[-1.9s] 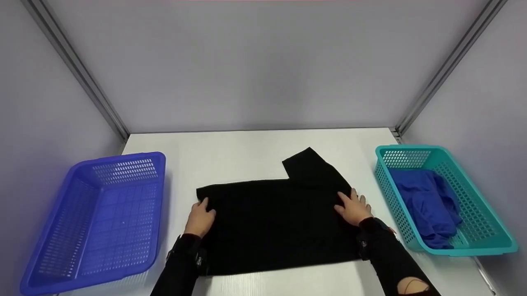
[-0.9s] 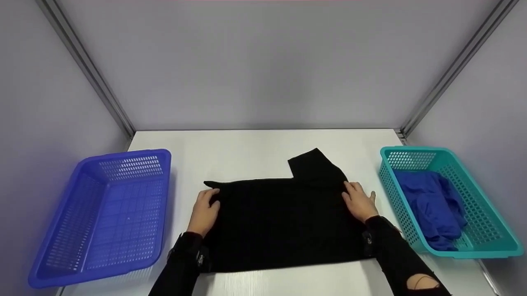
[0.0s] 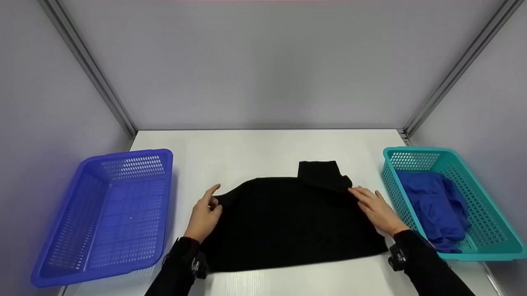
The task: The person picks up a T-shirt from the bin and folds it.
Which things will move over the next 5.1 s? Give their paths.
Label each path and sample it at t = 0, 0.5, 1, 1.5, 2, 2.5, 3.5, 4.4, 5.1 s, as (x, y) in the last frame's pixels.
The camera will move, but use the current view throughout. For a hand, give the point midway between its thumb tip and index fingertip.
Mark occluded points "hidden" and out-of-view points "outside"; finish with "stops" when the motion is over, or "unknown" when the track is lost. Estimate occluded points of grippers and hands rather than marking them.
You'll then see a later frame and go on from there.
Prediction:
black T-shirt: (292, 220) (291, 222) (290, 222) (289, 222) (288, 223) (289, 226) (285, 231) (285, 231) (288, 221)
left hand: (219, 198) (221, 214) (218, 207) (221, 205) (222, 201) (220, 220) (219, 223) (220, 223) (209, 189)
right hand: (352, 196) (349, 208) (334, 196) (335, 192) (334, 194) (329, 196) (327, 221) (344, 208) (354, 161)

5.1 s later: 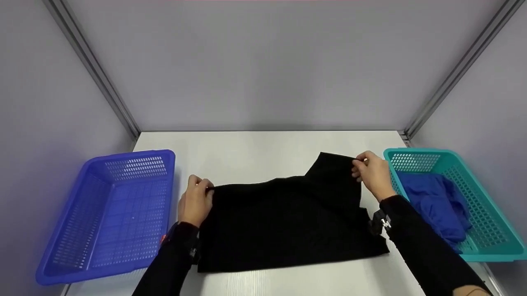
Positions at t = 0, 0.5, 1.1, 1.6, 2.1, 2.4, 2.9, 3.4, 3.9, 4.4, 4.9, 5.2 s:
black T-shirt: (288, 221) (288, 214) (288, 225) (289, 229) (291, 231) (290, 232) (290, 232) (290, 232) (290, 232) (289, 224) (285, 218) (286, 215)
left hand: (210, 189) (208, 178) (207, 200) (205, 210) (204, 223) (204, 229) (208, 232) (217, 230) (217, 229) (231, 228) (226, 226) (230, 230)
right hand: (354, 162) (351, 147) (357, 177) (370, 193) (374, 209) (371, 227) (367, 236) (340, 227) (335, 243) (328, 231) (310, 217) (299, 219)

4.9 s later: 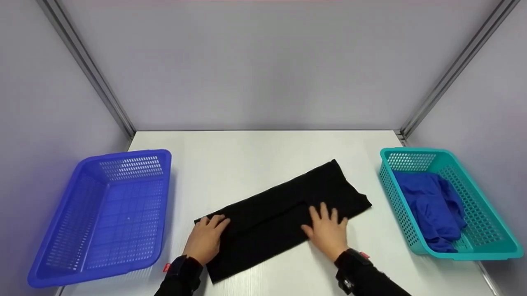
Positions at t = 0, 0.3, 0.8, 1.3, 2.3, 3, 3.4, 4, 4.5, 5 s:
black T-shirt: (282, 218) (283, 215) (276, 212) (272, 211) (280, 198) (279, 190) (279, 190) (279, 188) (282, 205) (283, 215)
left hand: (223, 226) (227, 231) (246, 242) (268, 250) (276, 231) (267, 245) (265, 244) (262, 243) (266, 240) (266, 224)
right hand: (307, 217) (296, 219) (282, 222) (281, 216) (278, 228) (270, 243) (296, 243) (312, 239) (312, 237) (304, 223)

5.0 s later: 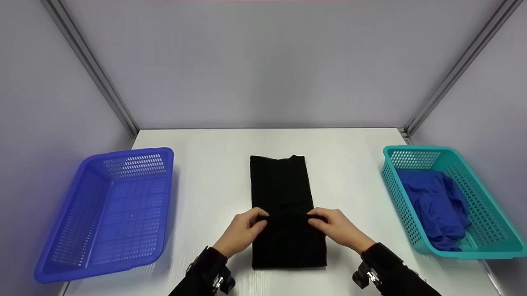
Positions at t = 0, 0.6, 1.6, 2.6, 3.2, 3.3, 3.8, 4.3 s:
black T-shirt: (285, 213) (285, 209) (284, 210) (283, 210) (282, 206) (283, 204) (283, 211) (283, 229)
left hand: (267, 222) (264, 200) (256, 205) (257, 263) (253, 252) (252, 247) (251, 232) (248, 216)
right hand: (306, 221) (302, 201) (304, 204) (314, 258) (321, 248) (322, 244) (325, 229) (315, 212)

